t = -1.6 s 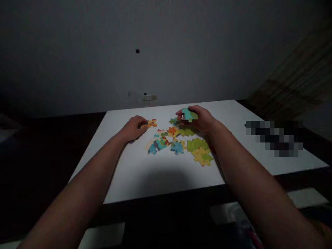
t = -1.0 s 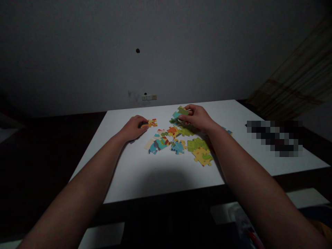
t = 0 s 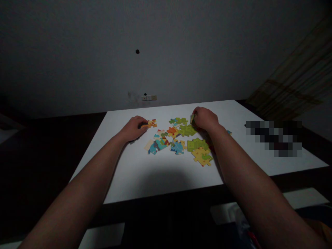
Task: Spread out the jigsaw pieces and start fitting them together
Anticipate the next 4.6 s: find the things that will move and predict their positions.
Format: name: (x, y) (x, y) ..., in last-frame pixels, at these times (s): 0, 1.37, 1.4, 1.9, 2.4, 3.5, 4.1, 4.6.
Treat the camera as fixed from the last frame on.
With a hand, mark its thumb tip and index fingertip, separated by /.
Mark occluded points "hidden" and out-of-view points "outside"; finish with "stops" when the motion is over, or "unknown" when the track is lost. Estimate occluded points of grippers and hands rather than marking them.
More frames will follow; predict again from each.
right hand: (195, 117)/(192, 115) (179, 122)/(174, 118) (179, 122)/(174, 118) (182, 119)/(176, 118) (224, 124)/(219, 122) (220, 128)/(219, 127) (217, 127)/(217, 127) (215, 129)/(215, 128)

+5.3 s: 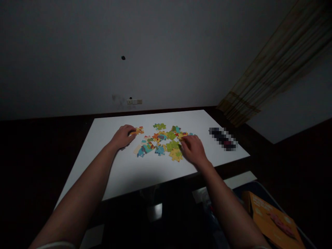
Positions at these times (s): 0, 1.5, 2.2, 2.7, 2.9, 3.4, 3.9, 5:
yellow jigsaw piece with green patch: (176, 155) hidden (176, 164) (175, 158) (180, 153) hidden hidden hidden
right hand: (181, 143)/(178, 140) (172, 162)/(163, 161) (179, 169)/(175, 174) (178, 156)/(177, 152) (184, 150)/(181, 148) (162, 158)/(167, 152) (168, 154)/(169, 151) (173, 155)/(171, 150)

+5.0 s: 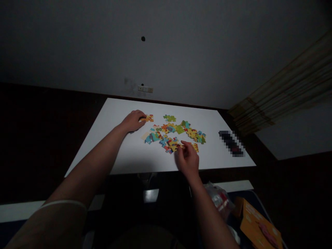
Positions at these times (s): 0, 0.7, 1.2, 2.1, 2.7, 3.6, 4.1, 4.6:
green leaf jigsaw piece: (179, 129) (179, 129) (179, 129) (179, 131) (176, 134) stops
right hand: (179, 147)/(178, 142) (180, 147)/(174, 144) (182, 134)/(183, 128) (181, 135)/(181, 130) (180, 136)/(179, 138) (199, 140)/(201, 136) unknown

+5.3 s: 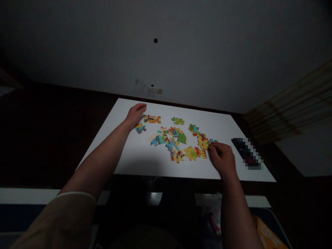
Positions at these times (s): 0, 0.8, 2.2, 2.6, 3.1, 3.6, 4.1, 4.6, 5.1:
teal and green jigsaw piece: (194, 129) (194, 127) hidden hidden (205, 126) stops
grey, blue and yellow jigsaw piece: hidden hidden hidden hidden hidden (176, 132) (182, 134) (182, 134) (190, 141)
red and yellow cartoon jigsaw piece: (178, 156) (178, 156) (178, 156) (178, 156) (178, 156) (169, 156) (164, 157) stops
left hand: (147, 110)/(145, 108) (147, 114)/(148, 112) (170, 146)/(179, 139) (167, 149)/(174, 144) (167, 154)/(177, 146) (163, 156)/(166, 151) (167, 153)/(162, 149) (166, 143)/(169, 141) (162, 133)/(164, 131)
right hand: (211, 147)/(207, 147) (197, 127)/(193, 124) (193, 132)/(194, 128) (194, 127)/(192, 124) (181, 142)/(178, 132) (185, 131)/(181, 128) (182, 138)/(178, 132) (182, 139)/(178, 132) (189, 135)/(187, 136)

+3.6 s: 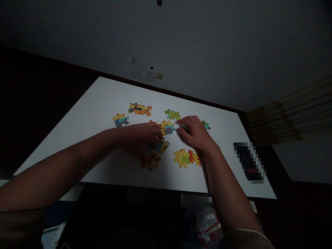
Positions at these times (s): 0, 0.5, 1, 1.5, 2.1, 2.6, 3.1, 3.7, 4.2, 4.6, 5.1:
joined orange and yellow jigsaw pieces: (140, 109) (140, 109) (140, 109) (140, 109) (140, 109) (140, 109) (143, 110) (145, 111) (146, 112) stops
grey, blue and yellow jigsaw piece: (168, 128) (174, 132) (175, 132) (183, 142) (184, 142) (184, 139) (184, 139) (184, 139) (182, 138) (207, 112) (208, 110)
red and yellow cartoon jigsaw piece: (152, 160) (146, 162) stops
left hand: (147, 158)/(150, 152) (152, 155)/(147, 149) (152, 142)/(156, 140) (149, 129)/(152, 126) (144, 134)/(153, 133) (148, 129)/(150, 126) (141, 114)/(142, 107) (143, 115)/(145, 108) stops
right hand: (179, 129)/(175, 124) (174, 137)/(171, 129) (174, 138)/(170, 128) (183, 134)/(181, 135) (189, 134)/(188, 131) (187, 144)/(190, 136) (186, 144)/(191, 138) (185, 144)/(189, 137) (181, 146)/(182, 135) (206, 116)/(213, 113) (208, 110)/(216, 106)

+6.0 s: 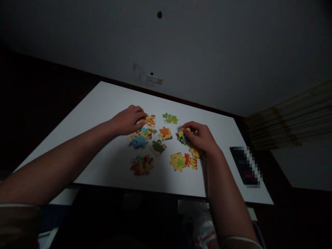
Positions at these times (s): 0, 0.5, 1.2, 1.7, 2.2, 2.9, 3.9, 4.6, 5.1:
joined orange and yellow jigsaw pieces: (147, 120) (148, 120) (148, 117) (148, 114) (143, 114) stops
yellow, teal and grey banded jigsaw piece: hidden hidden hidden hidden hidden (114, 128) (112, 129) (115, 137) (117, 140)
grey, blue and yellow jigsaw piece: (183, 133) (177, 148) stops
lime green and blue jigsaw piece: hidden hidden (212, 157) (201, 162) (199, 164) stops
left hand: (145, 123)/(148, 118) (145, 123)/(148, 118) (145, 120)/(147, 115) (144, 117)/(146, 112) (128, 132)/(132, 123) (119, 146)/(124, 136) (118, 147)/(122, 138) (108, 144)/(108, 125) (115, 146)/(118, 132)
right hand: (184, 131)/(181, 130) (202, 122)/(202, 124) (209, 159)/(214, 150) (209, 160)/(208, 151) (219, 155)/(219, 152) (189, 148)/(191, 143) (218, 163)/(211, 158) (214, 164)/(210, 163) (213, 164)/(210, 162)

